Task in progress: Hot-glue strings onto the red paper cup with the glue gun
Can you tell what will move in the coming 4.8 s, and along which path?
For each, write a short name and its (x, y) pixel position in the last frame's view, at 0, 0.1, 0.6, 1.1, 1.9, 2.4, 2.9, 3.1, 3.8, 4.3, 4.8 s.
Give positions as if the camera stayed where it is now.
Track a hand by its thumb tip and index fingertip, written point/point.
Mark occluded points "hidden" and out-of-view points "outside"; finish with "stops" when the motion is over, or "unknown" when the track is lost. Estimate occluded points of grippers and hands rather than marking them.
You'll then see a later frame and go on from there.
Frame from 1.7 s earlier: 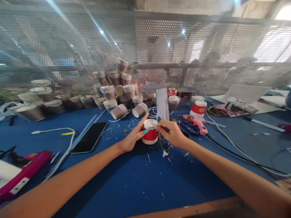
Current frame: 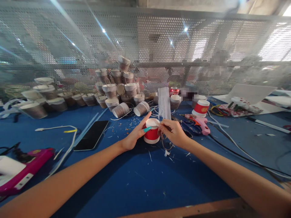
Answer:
left hand: (146, 129)/(150, 114) (146, 129)/(150, 114) (146, 126)/(151, 113) (146, 127)/(152, 115) (151, 124)/(155, 118) (151, 124)/(155, 120) (155, 128)/(155, 121) (154, 127)/(155, 121) (145, 123)/(155, 119) (154, 128)/(155, 120) (147, 122)/(153, 116)

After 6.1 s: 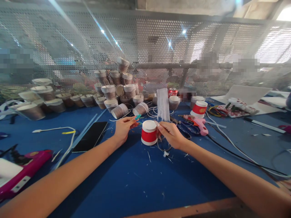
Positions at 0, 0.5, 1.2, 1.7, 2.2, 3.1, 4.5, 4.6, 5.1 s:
left hand: (138, 118)/(137, 118) (136, 117)/(130, 107) (151, 141)/(152, 118) (155, 140)/(153, 118) (155, 140)/(154, 119) (150, 127)/(155, 119) (153, 127)/(154, 117) (152, 127)/(154, 117) (149, 125)/(151, 114)

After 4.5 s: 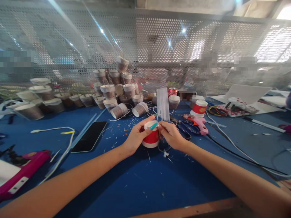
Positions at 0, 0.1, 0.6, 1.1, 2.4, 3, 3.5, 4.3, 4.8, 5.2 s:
left hand: (152, 127)/(154, 117) (152, 127)/(154, 116) (148, 125)/(151, 114) (145, 121)/(152, 115) (140, 118)/(137, 109) (156, 130)/(157, 121) (149, 128)/(157, 122) (148, 131)/(158, 124) (151, 133)/(159, 124) (147, 131)/(158, 124)

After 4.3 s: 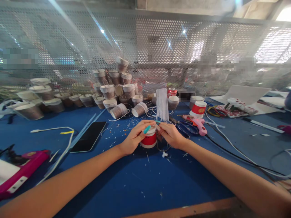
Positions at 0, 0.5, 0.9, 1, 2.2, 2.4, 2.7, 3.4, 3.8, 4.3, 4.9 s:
red paper cup: (148, 137) (148, 136) (148, 137) (148, 137) (145, 126) (141, 122) (143, 122) (146, 125) stops
pink hot glue gun: (197, 124) (197, 124) (197, 124) (197, 124) (197, 124) (197, 124) (191, 119) (176, 113) (173, 115) (168, 117) (168, 116)
thin white string: (156, 125) (156, 125) (156, 125) (156, 125) (157, 119) hidden hidden hidden hidden hidden hidden
left hand: (147, 131)/(156, 124) (150, 133)/(157, 125) (145, 131)/(156, 124) (144, 130)/(156, 124) (151, 135)/(146, 116) (148, 128)/(141, 112) (148, 130)/(141, 112) (148, 131)/(144, 119) stops
right hand: (158, 128)/(162, 137) (158, 128)/(162, 136) (158, 128)/(162, 136) (157, 128)/(162, 136) (161, 121)/(162, 125) (174, 113)/(182, 111) (188, 121)/(204, 118) (167, 119)/(177, 121) (167, 123)/(178, 124) (167, 124)/(177, 127) (168, 124)/(177, 127)

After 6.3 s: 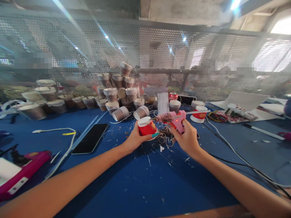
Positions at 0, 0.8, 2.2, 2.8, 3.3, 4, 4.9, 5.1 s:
red paper cup: (147, 128) (148, 128) (148, 129) (150, 132) (151, 131) (152, 132) (154, 134) (154, 135)
pink hot glue gun: (176, 119) (176, 119) (176, 119) (175, 119) (189, 121) (193, 125) stops
left hand: (153, 135)/(147, 121) (154, 136)/(147, 122) (155, 139)/(146, 122) (154, 143)/(148, 123) (156, 141)/(149, 126) (157, 142)/(151, 126) (157, 145)/(155, 128) (156, 145)/(155, 127)
right hand: (173, 126)/(180, 130) (174, 125)/(182, 130) (174, 127)/(182, 130) (174, 127)/(181, 129) (184, 124)/(187, 125) (160, 137)/(163, 129) (173, 125)/(176, 136) (172, 124)/(174, 133)

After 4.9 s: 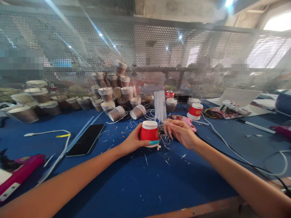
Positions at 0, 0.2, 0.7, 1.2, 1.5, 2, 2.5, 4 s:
red paper cup: (150, 133) (150, 134) (150, 134) (151, 135) (152, 137) (153, 138) (153, 139) (143, 127)
left hand: (152, 143)/(151, 126) (152, 144)/(151, 126) (151, 144)/(151, 126) (152, 146)/(152, 127) (153, 149)/(154, 128) (153, 152)/(156, 129) (154, 154)/(157, 131) (149, 135)/(142, 119)
right hand: (168, 124)/(171, 134) (167, 123)/(169, 132) (166, 124)/(168, 133) (165, 123)/(167, 131) (164, 124)/(166, 132) (163, 127)/(166, 133) (162, 128)/(166, 134) (171, 127)/(167, 126)

